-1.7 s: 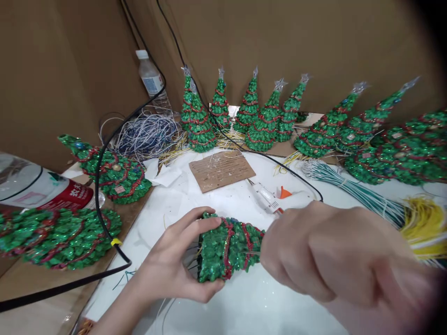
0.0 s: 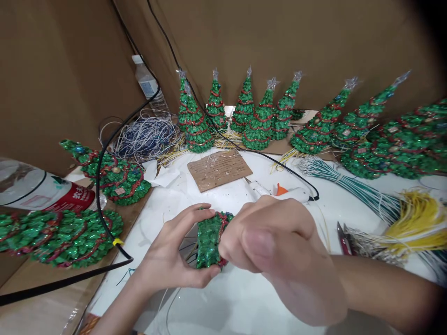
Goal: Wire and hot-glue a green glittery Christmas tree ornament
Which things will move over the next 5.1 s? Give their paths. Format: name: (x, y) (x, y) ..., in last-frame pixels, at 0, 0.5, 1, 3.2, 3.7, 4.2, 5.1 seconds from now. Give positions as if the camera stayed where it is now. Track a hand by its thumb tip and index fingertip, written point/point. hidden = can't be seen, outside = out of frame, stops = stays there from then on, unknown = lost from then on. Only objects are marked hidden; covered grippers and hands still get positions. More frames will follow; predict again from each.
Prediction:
green glittery Christmas tree ornament: (219, 244) (218, 248) (229, 246) (237, 288) (236, 289) (238, 303) (243, 274)
wooden-handled awl: (238, 238) (250, 238) (260, 238) (255, 246) (256, 248) (256, 262) (291, 313)

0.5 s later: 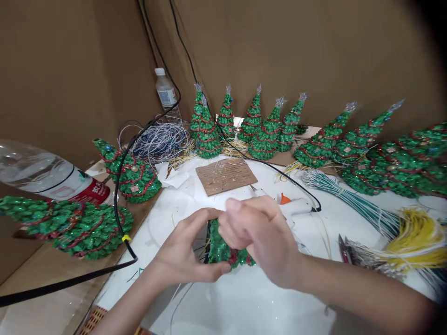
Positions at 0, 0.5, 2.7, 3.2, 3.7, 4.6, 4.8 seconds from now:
green glittery Christmas tree ornament: (227, 248) (238, 246) (247, 284) (245, 285) (248, 297) (250, 273) (242, 276)
wooden-handled awl: (264, 233) (271, 235) (266, 243) (266, 245) (267, 257) (299, 302) (263, 287)
left hand: (227, 264)/(224, 217) (229, 252)/(227, 210) unknown
right hand: (226, 208)/(256, 244) (242, 234)/(245, 252) (250, 250)/(245, 255) (250, 251)/(246, 253) (253, 263)/(245, 263) (278, 317)/(258, 291) (238, 300)/(252, 305)

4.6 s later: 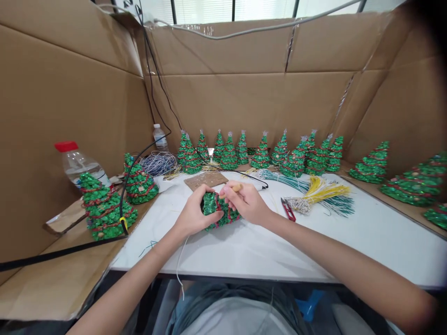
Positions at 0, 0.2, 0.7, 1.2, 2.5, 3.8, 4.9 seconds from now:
wooden-handled awl: (234, 188) (217, 180) (235, 186) (235, 181) (243, 204) (239, 232) (251, 199)
left hand: (221, 212)/(216, 197) (221, 212)/(217, 193) (223, 218)/(219, 200) (224, 218)/(221, 199) (219, 216)/(216, 193) (222, 221)/(222, 198) (222, 222)/(222, 198)
right hand: (223, 187)/(222, 200) (207, 182)/(217, 199) (224, 182)/(224, 197) (222, 177)/(222, 193) (227, 200)/(229, 213) (226, 222)/(229, 233) (242, 191)/(238, 205)

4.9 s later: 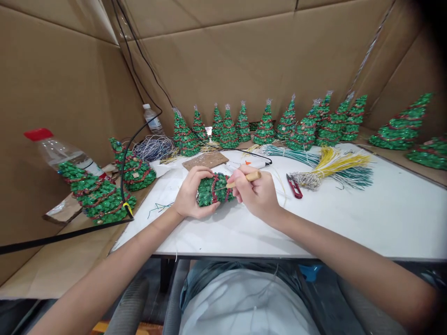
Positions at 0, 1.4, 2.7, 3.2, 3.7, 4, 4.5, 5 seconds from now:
green glittery Christmas tree ornament: (216, 190) (219, 187) stops
wooden-handled awl: (248, 178) (267, 177) (288, 166) (272, 219) (254, 218) stops
single thin yellow wire: (281, 183) (281, 183) (281, 183) (281, 183) (282, 186) (282, 187) (278, 144) (240, 156)
right hand: (235, 170)/(232, 186) (242, 173)/(244, 192) (258, 161)/(256, 183) (268, 214)/(267, 214) (277, 188)/(267, 187) (277, 169)/(277, 166) (275, 143)/(273, 145) (236, 162)/(235, 165)

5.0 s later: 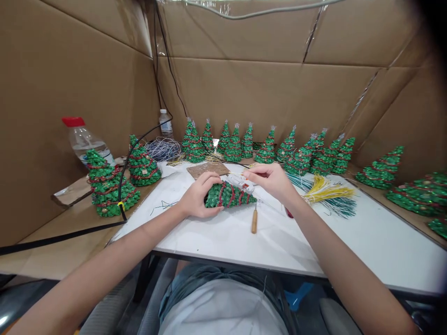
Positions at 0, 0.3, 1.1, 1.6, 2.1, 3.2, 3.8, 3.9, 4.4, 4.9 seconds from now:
green glittery Christmas tree ornament: (226, 195) (225, 195) (219, 195) stops
single thin yellow wire: (248, 169) (238, 192) (226, 198) (226, 195) (224, 192) (221, 183) (225, 195) stops
right hand: (244, 174)/(241, 177) (239, 191)/(236, 196) (229, 198)/(229, 204) (227, 195)/(225, 200) (224, 196)/(223, 200) (225, 199)/(227, 204) (225, 196)/(225, 205) stops

